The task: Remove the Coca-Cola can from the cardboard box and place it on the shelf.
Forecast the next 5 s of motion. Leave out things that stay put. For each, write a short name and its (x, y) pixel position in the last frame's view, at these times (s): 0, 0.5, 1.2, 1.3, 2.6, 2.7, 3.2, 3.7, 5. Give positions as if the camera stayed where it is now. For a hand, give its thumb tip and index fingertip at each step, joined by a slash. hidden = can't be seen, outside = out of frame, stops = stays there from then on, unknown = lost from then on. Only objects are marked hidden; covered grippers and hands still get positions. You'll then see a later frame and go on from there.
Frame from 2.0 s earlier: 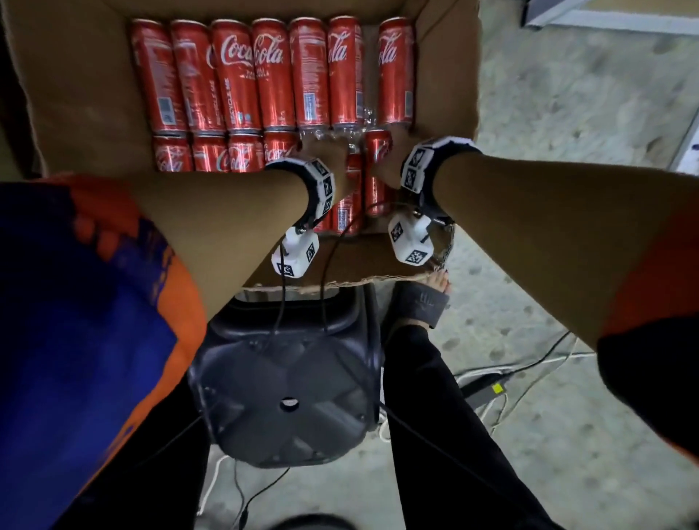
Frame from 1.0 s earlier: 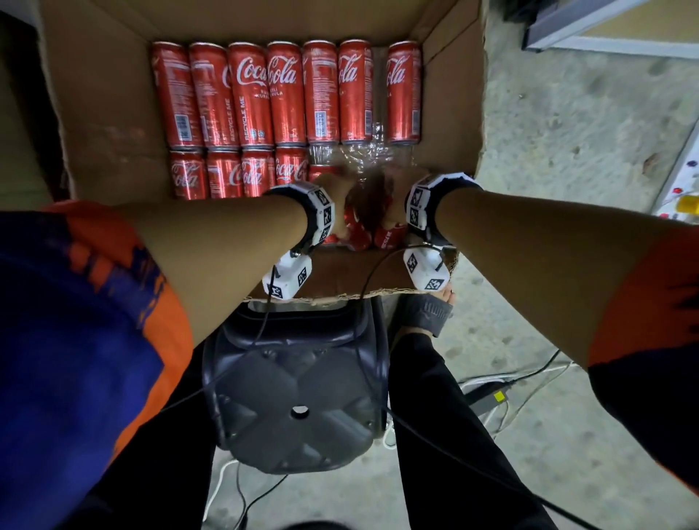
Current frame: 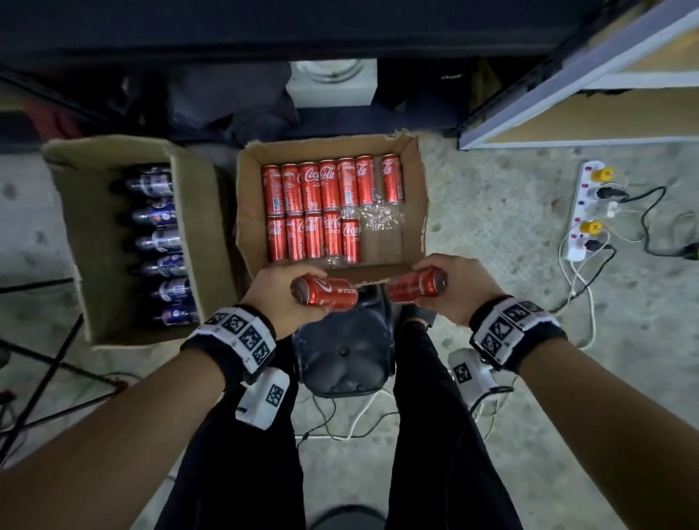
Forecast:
red Coca-Cola can: (324, 293) (186, 428) hidden hidden hidden hidden hidden hidden hidden
red Coca-Cola can: (416, 285) (556, 356) hidden hidden hidden hidden hidden hidden hidden
left hand: (325, 315)/(324, 281) (266, 391)/(182, 261) unknown
right hand: (420, 304)/(415, 272) (517, 373)/(576, 236) unknown

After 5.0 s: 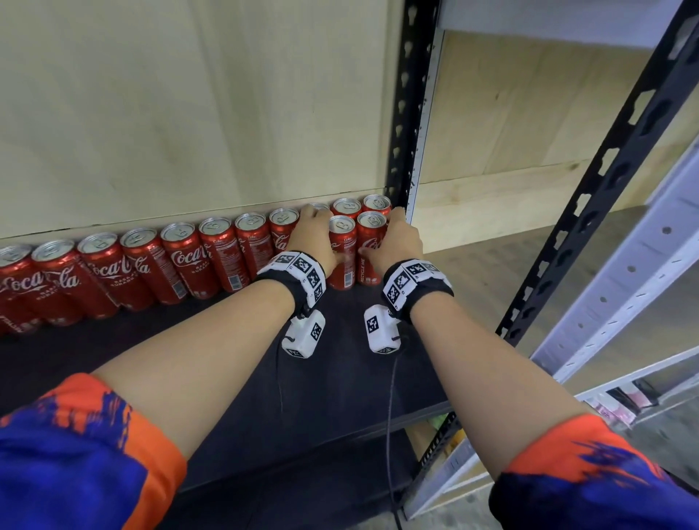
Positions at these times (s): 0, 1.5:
red Coca-Cola can: (342, 252) (289, 306)
red Coca-Cola can: (370, 248) (323, 303)
left hand: (346, 261)/(328, 221) (109, 465)/(77, 398)
right hand: (362, 248)/(387, 223) (230, 438)/(255, 370)

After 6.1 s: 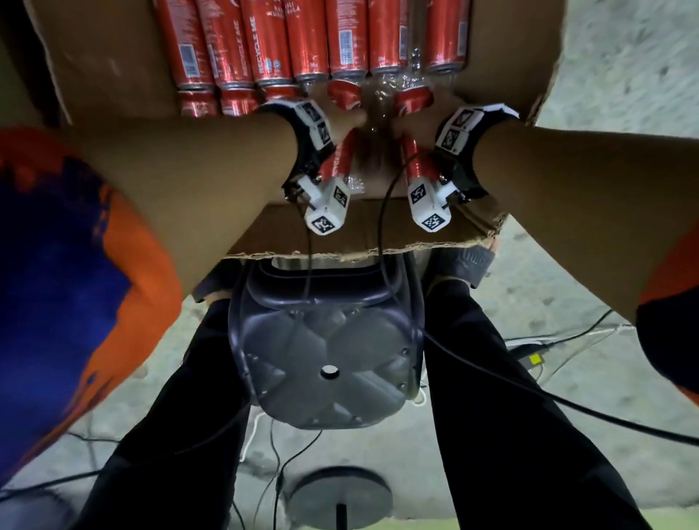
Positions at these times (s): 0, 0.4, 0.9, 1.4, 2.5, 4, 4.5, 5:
red Coca-Cola can: (341, 133) (270, 201) outside hidden hidden hidden hidden hidden
red Coca-Cola can: (416, 136) (453, 162) outside hidden hidden hidden hidden hidden
left hand: (367, 117)/(345, 108) (297, 183)/(276, 145) unknown
right hand: (384, 134)/(395, 119) (417, 161)/(422, 143) unknown

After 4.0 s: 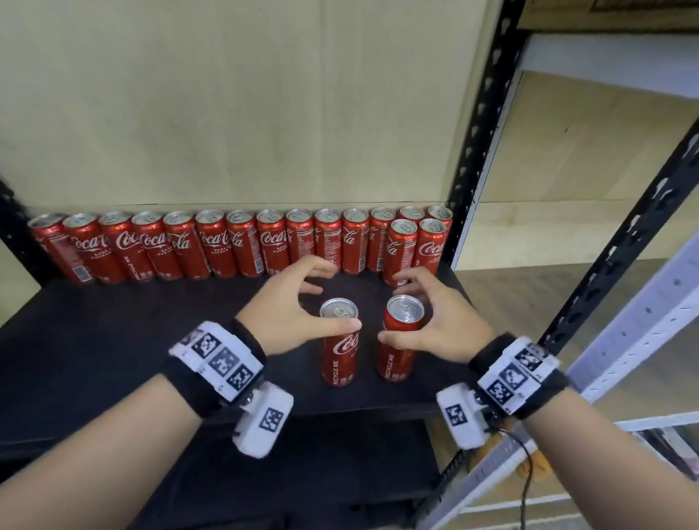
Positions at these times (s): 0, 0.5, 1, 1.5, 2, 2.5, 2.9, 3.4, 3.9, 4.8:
red Coca-Cola can: (339, 342) (351, 340) (349, 311) (349, 268) (347, 259) (344, 256) (341, 258) (341, 258) (341, 258) hidden
red Coca-Cola can: (400, 338) (391, 339) (381, 313) (374, 272) (371, 259) (371, 255) (373, 254) (373, 254) (373, 254) hidden
left hand: (360, 330)/(342, 272) (354, 353)/(360, 307) (351, 319)/(356, 279) (349, 266)/(355, 241) (345, 261)/(356, 214) (346, 254)/(341, 209) (224, 290)/(203, 244) (34, 495)/(36, 417) outside outside
right hand: (380, 339)/(392, 278) (396, 348)/(376, 300) (385, 320)/(375, 283) (383, 277)/(375, 246) (380, 245)/(369, 211) (364, 253)/(370, 209) (338, 273)/(367, 231) (231, 465)/(277, 389) outside outside

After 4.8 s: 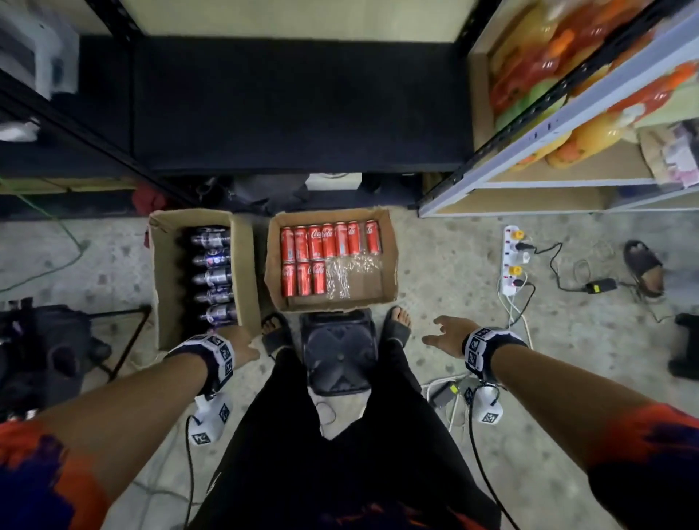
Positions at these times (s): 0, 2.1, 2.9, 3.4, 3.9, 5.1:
red Coca-Cola can: (305, 279) (314, 276) (311, 296) (324, 310) (328, 310) hidden
red Coca-Cola can: (319, 278) (332, 271) (360, 280) (376, 297) (428, 324) hidden
left hand: (259, 353)/(243, 353) (320, 270)/(312, 270) (323, 282)/(319, 281) (346, 296)/(338, 289) (370, 301)/(358, 274) unknown
right hand: (420, 335)/(437, 319) (329, 269)/(332, 271) (350, 285)/(353, 279) (364, 301)/(364, 293) (385, 296)/(383, 275) unknown

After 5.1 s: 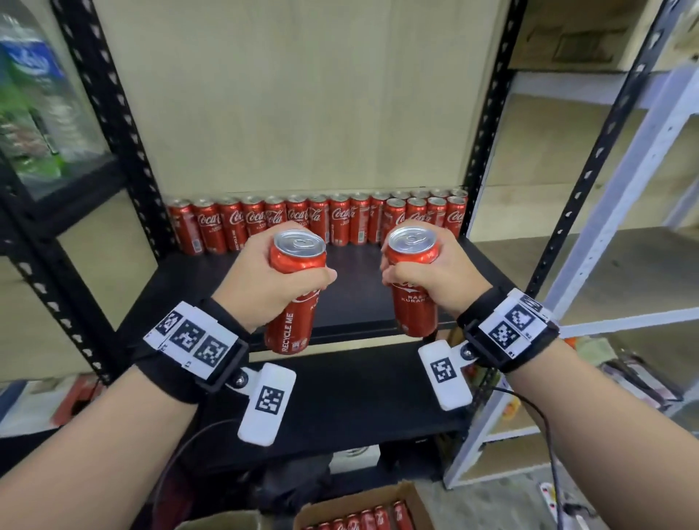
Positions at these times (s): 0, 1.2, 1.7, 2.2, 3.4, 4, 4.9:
red Coca-Cola can: (294, 292) (364, 269) (369, 261) (374, 267) (363, 225) (360, 223) (357, 215)
red Coca-Cola can: (413, 282) (397, 269) (400, 263) (397, 270) (377, 227) (375, 225) (374, 217)
left hand: (335, 273)/(319, 255) (379, 267)/(367, 252) (381, 263)/(370, 234) (379, 276)/(378, 247) (359, 233)/(362, 210) (355, 232)/(359, 191) (321, 214)/(297, 190)
right hand: (386, 276)/(390, 257) (385, 268)/(384, 254) (394, 263)/(385, 230) (401, 271)/(385, 247) (381, 233)/(377, 212) (377, 220)/(370, 192) (355, 207)/(359, 189)

